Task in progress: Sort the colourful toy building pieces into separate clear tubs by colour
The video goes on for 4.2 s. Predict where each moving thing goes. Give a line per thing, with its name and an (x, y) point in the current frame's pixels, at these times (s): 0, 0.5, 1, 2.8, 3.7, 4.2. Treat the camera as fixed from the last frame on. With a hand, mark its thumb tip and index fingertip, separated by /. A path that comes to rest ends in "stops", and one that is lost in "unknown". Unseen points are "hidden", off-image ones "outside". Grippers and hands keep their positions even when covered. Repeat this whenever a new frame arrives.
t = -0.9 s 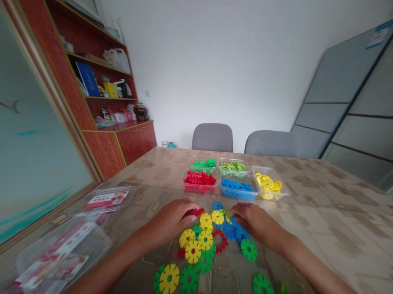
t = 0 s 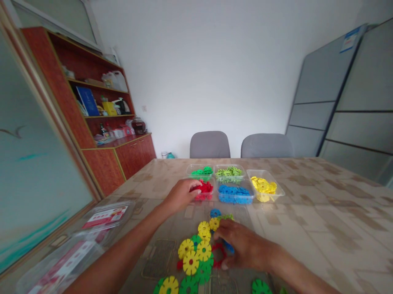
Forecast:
red ring-shaped toy piece: (218, 255) (220, 249) (221, 239) hidden hidden hidden
lime green toy pieces: (283, 293) (283, 293) (283, 293) hidden hidden (243, 276)
green snowflake disc: (245, 256) (245, 256) (245, 256) (245, 256) (237, 257) (233, 258)
left hand: (199, 191)/(203, 190) (198, 194)/(200, 196) (177, 274)/(183, 258) (173, 198)/(179, 197) (203, 228)/(207, 216) (207, 229)/(212, 217)
right hand: (224, 274)/(216, 248) (227, 268)/(219, 245) (232, 249)/(221, 244) unknown

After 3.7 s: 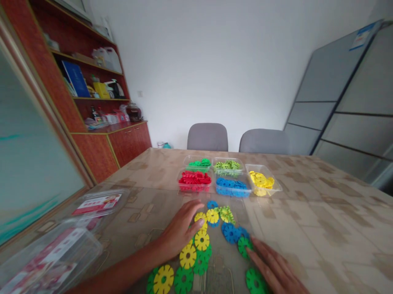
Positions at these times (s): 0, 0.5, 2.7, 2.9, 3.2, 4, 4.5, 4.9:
bunch of lime green toy pieces: (226, 215) (226, 215) (220, 160) hidden hidden hidden hidden hidden
lime green toy pieces: hidden (238, 266) (246, 160) hidden hidden hidden hidden hidden
green snowflake disc: (235, 249) (230, 249) (240, 242) stops
left hand: (200, 219)/(204, 207) (204, 220)/(209, 208) (225, 163)/(224, 157) (226, 160)/(225, 156) (219, 167)/(220, 164) (205, 191)/(212, 192) (205, 193)/(213, 195) (206, 195)/(214, 197)

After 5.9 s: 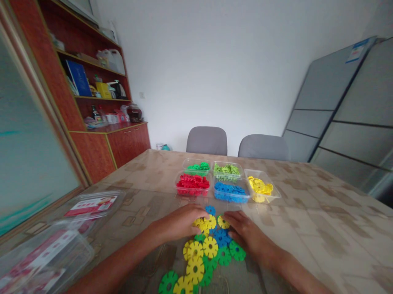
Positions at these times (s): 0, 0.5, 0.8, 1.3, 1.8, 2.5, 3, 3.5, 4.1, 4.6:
bunch of yellow snowflake discs: (223, 221) (228, 221) (231, 222) (213, 246) (215, 226) (212, 225) (211, 225) (211, 225) (218, 223) (202, 235)
bunch of yellow snowflake discs: (200, 223) (197, 225) (192, 233) (193, 240) (194, 249) (193, 250) (192, 253) (191, 253) (195, 240) (198, 233)
left hand: (199, 233)/(210, 220) (196, 232)/(199, 223) (192, 237)/(194, 233) outside/(201, 290) outside/(196, 285) outside/(192, 291) (184, 261)/(196, 252) (185, 263)/(191, 256) (189, 242)/(192, 238) (199, 247)/(195, 235)
right hand: (228, 233)/(219, 220) (227, 227)/(229, 220) (230, 220)/(232, 218) (218, 255)/(210, 241) (216, 229)/(209, 216) (216, 228)/(216, 221) (217, 227)/(213, 223) (215, 227)/(209, 222) (220, 225)/(218, 226) (203, 245)/(207, 243)

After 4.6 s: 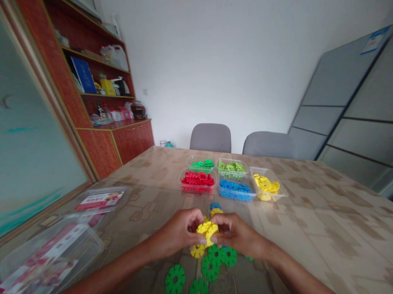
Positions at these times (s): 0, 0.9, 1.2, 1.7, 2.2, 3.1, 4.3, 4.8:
bunch of yellow snowflake discs: (208, 231) (263, 182) hidden hidden hidden hidden hidden hidden
green snowflake disc: (248, 250) (248, 250) (248, 250) (244, 236) (229, 255) (227, 251) (212, 239) (221, 180)
green snowflake disc: (175, 279) (175, 279) (176, 280) (184, 282) (191, 288) (196, 292) (210, 241) (221, 180)
left hand: (205, 243)/(201, 231) (189, 224)/(193, 223) (164, 286)/(176, 254) (174, 282)/(179, 269) outside/(200, 285) outside (206, 256)/(204, 241) (197, 221)/(199, 218)
right hand: (210, 241)/(213, 239) (267, 184)/(262, 183) (255, 246)/(247, 235) (252, 244)/(243, 237) (238, 266)/(225, 250) (235, 262)/(225, 246) (212, 251)/(210, 247) (216, 180)/(221, 184)

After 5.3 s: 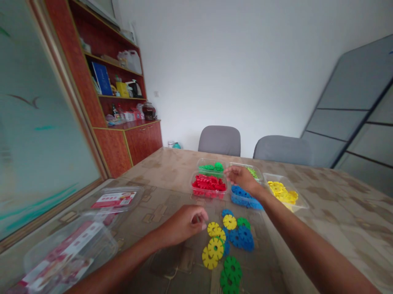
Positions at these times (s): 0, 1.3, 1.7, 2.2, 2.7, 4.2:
stack of yellow snowflake discs: (230, 221) (230, 221) (228, 220) (219, 241) (223, 243) (229, 225)
yellow snowflake discs: (215, 248) (217, 258) (207, 264) (206, 262) (208, 260) (214, 240)
left hand: (204, 228)/(208, 225) (217, 277)/(223, 250) (199, 266)/(210, 261) (202, 277)/(210, 257) (203, 279)/(212, 255) (210, 243)/(212, 243)

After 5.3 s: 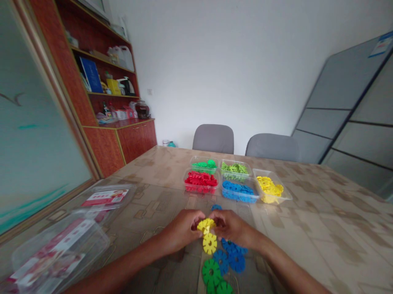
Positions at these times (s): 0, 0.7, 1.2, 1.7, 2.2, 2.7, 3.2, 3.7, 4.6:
stack of yellow snowflake discs: (208, 224) (207, 230) (216, 221) (214, 227) (209, 234) (215, 219) (272, 187) hidden hidden
yellow snowflake discs: (203, 225) (205, 229) (216, 221) (214, 227) (209, 234) (216, 219) hidden hidden hidden
yellow snowflake disc: (210, 243) (210, 243) (208, 254) (199, 224) (205, 235) (217, 219) hidden hidden hidden
left hand: (200, 235)/(205, 229) (201, 237)/(201, 231) (202, 255)/(202, 239) (199, 227)/(198, 226) (200, 235)/(200, 225) (199, 239)/(201, 224) (201, 236)/(204, 227) (204, 266)/(213, 245) (200, 251)/(206, 245)
right hand: (207, 233)/(211, 230) (209, 243)/(208, 238) (223, 225)/(223, 224) (218, 231)/(219, 230) (217, 237)/(210, 235) (220, 222)/(221, 220) (274, 181)/(274, 183) (251, 208)/(245, 205) (233, 250)/(222, 238)

